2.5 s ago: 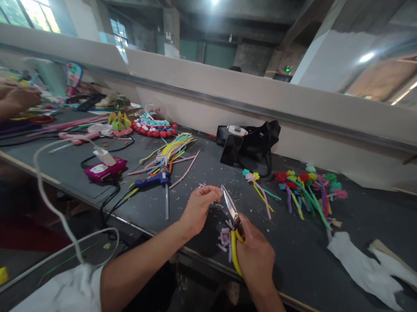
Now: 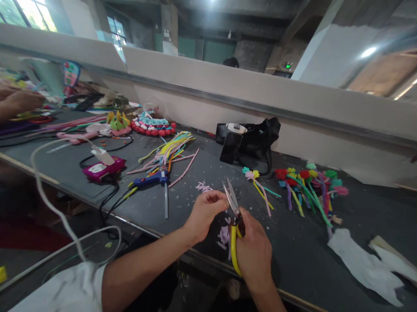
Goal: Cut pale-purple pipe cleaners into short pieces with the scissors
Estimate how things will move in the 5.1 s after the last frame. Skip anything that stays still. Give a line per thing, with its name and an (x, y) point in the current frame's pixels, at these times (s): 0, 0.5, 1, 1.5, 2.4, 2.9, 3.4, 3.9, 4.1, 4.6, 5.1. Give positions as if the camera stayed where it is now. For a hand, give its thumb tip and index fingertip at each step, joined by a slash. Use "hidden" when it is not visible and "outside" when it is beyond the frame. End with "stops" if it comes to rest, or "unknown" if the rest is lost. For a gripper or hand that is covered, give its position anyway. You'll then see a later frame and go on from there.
yellow-handled scissors: (236, 220) (235, 219) (241, 219) (256, 218) (254, 220) (235, 221) (235, 221) (246, 221) (253, 219) (257, 218) (262, 217)
short pale-purple pipe cleaner piece: (227, 200) (228, 201) (229, 197) (235, 210) (230, 198) (222, 194) (223, 194) (222, 190) (219, 187) (212, 191) hidden
left hand: (232, 203)/(228, 205) (231, 203)/(228, 204) (231, 202)/(230, 204) (234, 213)/(233, 216) (229, 205)/(229, 205) (224, 196)/(221, 198) (225, 196)/(223, 197) (222, 193)/(222, 195) (219, 188)/(218, 191) (211, 189)/(215, 188) (230, 223)/(235, 220)
right hand: (239, 225)/(238, 209) (237, 223)/(236, 207) (239, 216)/(239, 209) (242, 212)/(249, 199) (244, 214)/(252, 203) (237, 224)/(237, 208) (239, 226)/(236, 210) (240, 216)/(244, 209) (244, 213)/(248, 208) unknown

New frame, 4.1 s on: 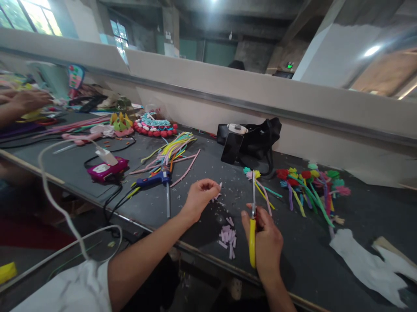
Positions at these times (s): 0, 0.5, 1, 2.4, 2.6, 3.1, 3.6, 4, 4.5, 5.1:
yellow-handled scissors: (253, 218) (258, 217) (263, 216) (257, 216) (256, 217) (251, 220) (236, 221) stops
short pale-purple pipe cleaner piece: hidden hidden (232, 220) (238, 212) (238, 211) (229, 197) (224, 195) (227, 198) stops
left hand: (220, 188)/(219, 191) (212, 189)/(216, 188) (231, 222)/(236, 220) (237, 216)/(237, 216) (236, 214)/(236, 215) (230, 203)/(229, 202) (228, 196)/(226, 198) (229, 199)/(227, 200) (230, 199)/(228, 200) (229, 197)/(228, 196)

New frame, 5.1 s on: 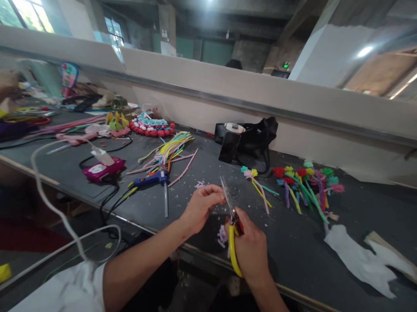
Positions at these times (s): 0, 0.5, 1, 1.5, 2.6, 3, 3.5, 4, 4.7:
yellow-handled scissors: (233, 221) (234, 223) (233, 224) (253, 218) (240, 218) (233, 220) (234, 220) (234, 221) (249, 220)
short pale-purple pipe cleaner piece: (225, 195) (221, 188) (221, 189) (231, 205) (225, 190) (220, 190) (222, 191) (221, 191) (231, 203)
left hand: (227, 196)/(225, 195) (223, 194)/(221, 194) (223, 194)/(221, 193) (229, 209)/(229, 210) (226, 195)/(225, 195) (223, 193)/(220, 194) (224, 193)/(222, 194) (222, 193)/(221, 193) (228, 207)/(228, 209)
right hand: (231, 222)/(230, 211) (230, 220)/(233, 209) (231, 224)/(230, 214) (239, 210)/(246, 201) (236, 218)/(240, 207) (233, 220)/(235, 208) (234, 221)/(234, 210) (234, 222)/(234, 211) (239, 214)/(244, 205)

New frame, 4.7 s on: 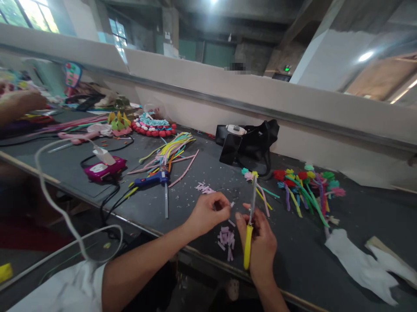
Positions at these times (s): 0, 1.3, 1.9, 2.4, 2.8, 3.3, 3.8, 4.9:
yellow-handled scissors: (250, 223) (255, 225) (236, 223) (234, 222) (234, 223) (233, 223) (233, 223) (254, 223)
short pale-purple pipe cleaner piece: (232, 205) (234, 220) (220, 186) (222, 193) (223, 193) (220, 190) (221, 190) (236, 221)
left hand: (229, 209)/(229, 211) (232, 224)/(233, 225) (221, 191)/(219, 193) (225, 194)/(222, 196) (224, 194)/(222, 196) (222, 192)/(220, 195) (222, 191)/(220, 194) (235, 220)/(235, 223)
right hand: (240, 216)/(245, 208) (242, 218)/(244, 209) (236, 223)/(236, 210) (235, 224)/(235, 211) (235, 224)/(234, 211) (234, 224)/(233, 211) (234, 224)/(233, 212) (242, 217)/(246, 207)

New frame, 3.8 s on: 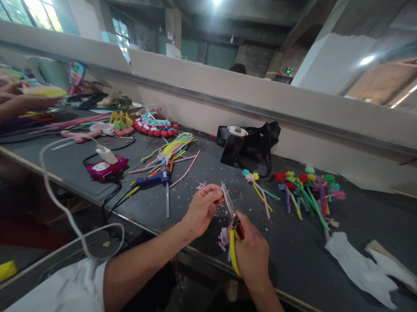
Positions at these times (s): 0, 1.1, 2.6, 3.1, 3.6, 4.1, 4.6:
yellow-handled scissors: (234, 224) (255, 224) (234, 224) (237, 223) (263, 225) (278, 226) (274, 222)
short pale-purple pipe cleaner piece: (222, 191) (237, 222) (223, 190) (220, 188) (220, 194) hidden hidden
left hand: (224, 192)/(222, 194) (236, 221)/(236, 224) (224, 193)/(222, 194) (222, 192)/(220, 194) (217, 197)/(219, 198) (227, 214)/(230, 213) (230, 225)/(230, 222)
right hand: (234, 225)/(234, 213) (244, 217)/(247, 208) (235, 226)/(234, 213) (235, 221)/(238, 212) (254, 216)/(258, 210) (268, 217)/(270, 210) (267, 214)/(269, 209)

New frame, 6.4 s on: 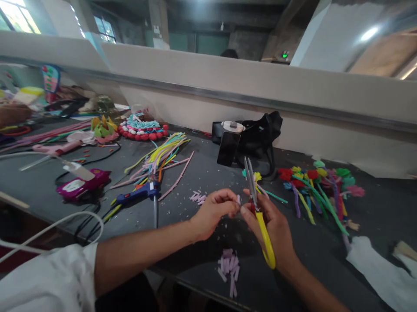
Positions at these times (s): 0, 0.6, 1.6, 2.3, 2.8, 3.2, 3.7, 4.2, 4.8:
yellow-handled scissors: (258, 211) (259, 211) (241, 219) stops
short pale-purple pipe cleaner piece: (238, 200) (238, 208) (219, 186) (220, 184) (220, 184) (220, 184) (221, 188) (223, 193) (226, 196)
left hand: (239, 208)/(238, 206) (240, 213)/(237, 213) (222, 188)/(219, 189) (224, 188)/(220, 190) (224, 188)/(220, 190) (224, 190)/(220, 191) (227, 193)/(221, 194) (228, 196)/(225, 197) (231, 200)/(228, 200)
right hand: (243, 208)/(245, 192) (242, 207)/(246, 194) (237, 214)/(237, 205) (241, 215)/(239, 204) (244, 217)/(239, 205) (243, 217)/(239, 205) (241, 216)/(238, 206) (242, 217)/(238, 206) (239, 215)/(236, 206)

